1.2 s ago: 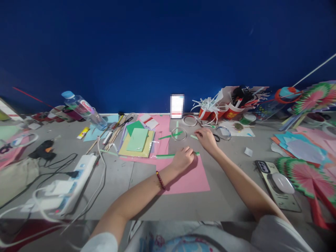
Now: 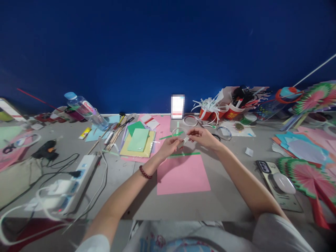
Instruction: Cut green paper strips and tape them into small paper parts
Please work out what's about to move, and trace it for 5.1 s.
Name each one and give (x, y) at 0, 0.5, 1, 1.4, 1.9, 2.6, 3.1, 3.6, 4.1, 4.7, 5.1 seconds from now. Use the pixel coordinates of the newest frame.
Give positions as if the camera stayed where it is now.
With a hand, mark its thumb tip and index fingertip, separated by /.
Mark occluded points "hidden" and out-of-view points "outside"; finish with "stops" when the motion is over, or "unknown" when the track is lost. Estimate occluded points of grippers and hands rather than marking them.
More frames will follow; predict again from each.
long pale green paper strip: (185, 141) (185, 142) (182, 134) (179, 139) (180, 144) (181, 143) (181, 142) stops
left hand: (182, 140)/(181, 146) (180, 146)/(179, 150) (177, 141)/(177, 144) (178, 141)/(179, 145) (178, 144)/(181, 147) (178, 146)/(180, 148) (178, 145)/(178, 149) (176, 143)/(174, 149) (173, 141)/(171, 147) stops
right hand: (188, 138)/(187, 135) (190, 136)/(189, 134) (184, 139)/(180, 140) (183, 141)/(178, 143) (183, 143)/(178, 144) (183, 144)/(178, 144) (185, 139)/(185, 141) (210, 122)/(212, 123) (213, 108)/(211, 109) (204, 111)/(201, 111) (187, 142)/(183, 137)

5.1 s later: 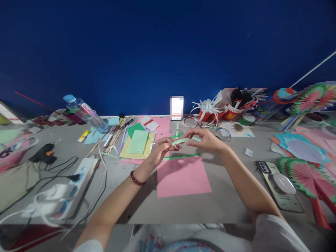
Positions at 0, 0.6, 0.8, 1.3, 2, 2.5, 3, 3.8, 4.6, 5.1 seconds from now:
long pale green paper strip: (181, 141) (182, 145) (181, 152) (177, 163) (181, 164) (181, 158) (182, 152) (181, 152) (178, 155) (178, 149)
left hand: (173, 144)/(170, 147) (171, 144)/(176, 151) (175, 142)/(180, 151) (180, 154)/(185, 145) (182, 157)/(185, 143) (182, 154)/(182, 143) (182, 156)/(182, 141) (181, 155)/(183, 140) (179, 149)/(180, 143) (180, 143)/(179, 147)
right hand: (187, 144)/(184, 139) (189, 143)/(186, 141) (188, 147)/(183, 145) (184, 156)/(178, 155) (184, 156)/(175, 152) (188, 151)/(177, 141) (188, 144)/(182, 146) (184, 147)/(180, 148) (183, 143)/(180, 143) (182, 142)/(180, 142)

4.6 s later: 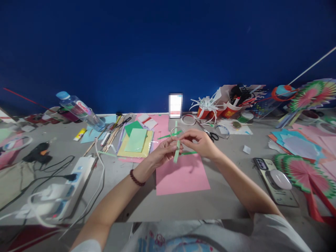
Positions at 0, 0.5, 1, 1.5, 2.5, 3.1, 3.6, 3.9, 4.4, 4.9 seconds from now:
long pale green paper strip: (177, 153) (177, 147) (172, 146) (172, 146) (177, 143) (179, 140) (178, 140) (177, 148) (176, 149) (183, 145)
left hand: (178, 147)/(179, 141) (178, 141)/(178, 145) (175, 140)/(175, 145) (174, 140)/(174, 146) (177, 140)/(175, 141) (179, 141)/(176, 140) (179, 143)/(178, 139) (179, 144)/(178, 144) (177, 143)/(176, 144) (174, 144)/(176, 140)

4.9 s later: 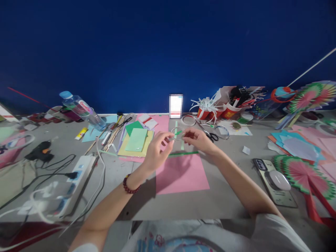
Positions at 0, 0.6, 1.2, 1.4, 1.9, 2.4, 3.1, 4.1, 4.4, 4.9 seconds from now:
pink paper sheet with green edge: (182, 173) (182, 173) (182, 173) (182, 173) (182, 173) (190, 192) (192, 180) (170, 142) stops
long pale green paper strip: (183, 144) (188, 145) (190, 146) (189, 145) (186, 146) (197, 151) (209, 143) (184, 150) (182, 154) (182, 155)
left hand: (174, 144)/(176, 139) (188, 205)/(189, 183) (189, 205)/(189, 184) (188, 205)/(188, 184) (188, 205)/(189, 184) (186, 225)/(188, 204) (176, 186)/(181, 189) (175, 169)/(180, 164) stops
right hand: (182, 139)/(182, 137) (195, 161)/(187, 150) (196, 162)/(187, 153) (196, 162)/(187, 152) (193, 162)/(184, 153) (201, 169)/(196, 156) (217, 154)/(217, 147) (186, 147)/(189, 144) (182, 153)/(183, 149) (182, 154)/(183, 151)

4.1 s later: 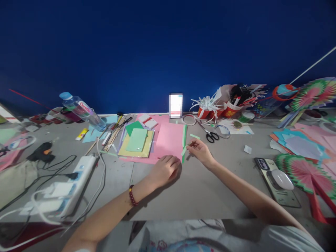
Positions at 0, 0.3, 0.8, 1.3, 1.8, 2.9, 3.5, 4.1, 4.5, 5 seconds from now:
right hand: (186, 147)/(189, 144) (182, 153)/(184, 149) (182, 154)/(183, 151) (182, 154)/(183, 151) (182, 154)/(183, 151) (183, 149)/(184, 151) (184, 148)/(183, 149) (184, 147)/(183, 149) (187, 145)/(185, 147) (186, 159)/(180, 156)

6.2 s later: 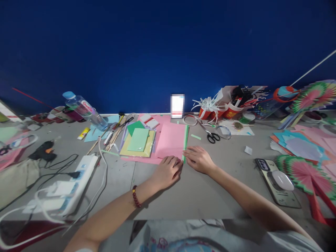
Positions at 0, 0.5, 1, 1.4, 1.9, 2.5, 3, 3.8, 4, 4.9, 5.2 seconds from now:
pink paper sheet with green edge: (172, 142) (172, 142) (172, 142) (172, 142) (172, 142) (172, 142) (172, 142) (172, 142) (172, 142) (176, 152) (176, 153)
long pale green paper strip: (184, 152) (184, 152) (184, 152) (184, 152) (184, 152) (184, 152) (184, 152) (184, 152) (184, 152) (193, 161) (192, 158)
left hand: (179, 172)/(184, 163) (179, 172)/(184, 164) (178, 172)/(184, 164) (178, 172)/(184, 164) (179, 172)/(184, 163) (178, 172)/(184, 163) (178, 172)/(184, 163) (178, 172)/(184, 163) (178, 172)/(184, 164) (185, 187)/(194, 180) (182, 178)/(185, 167)
right hand: (187, 157)/(182, 155) (216, 155)/(213, 151) (261, 170)/(270, 165) (260, 169)/(271, 169) (260, 171)/(276, 170) (260, 173)/(273, 169) (261, 173)/(272, 170) (261, 172)/(273, 167) (260, 170)/(274, 164) (191, 150)/(188, 146) (194, 159)/(189, 154)

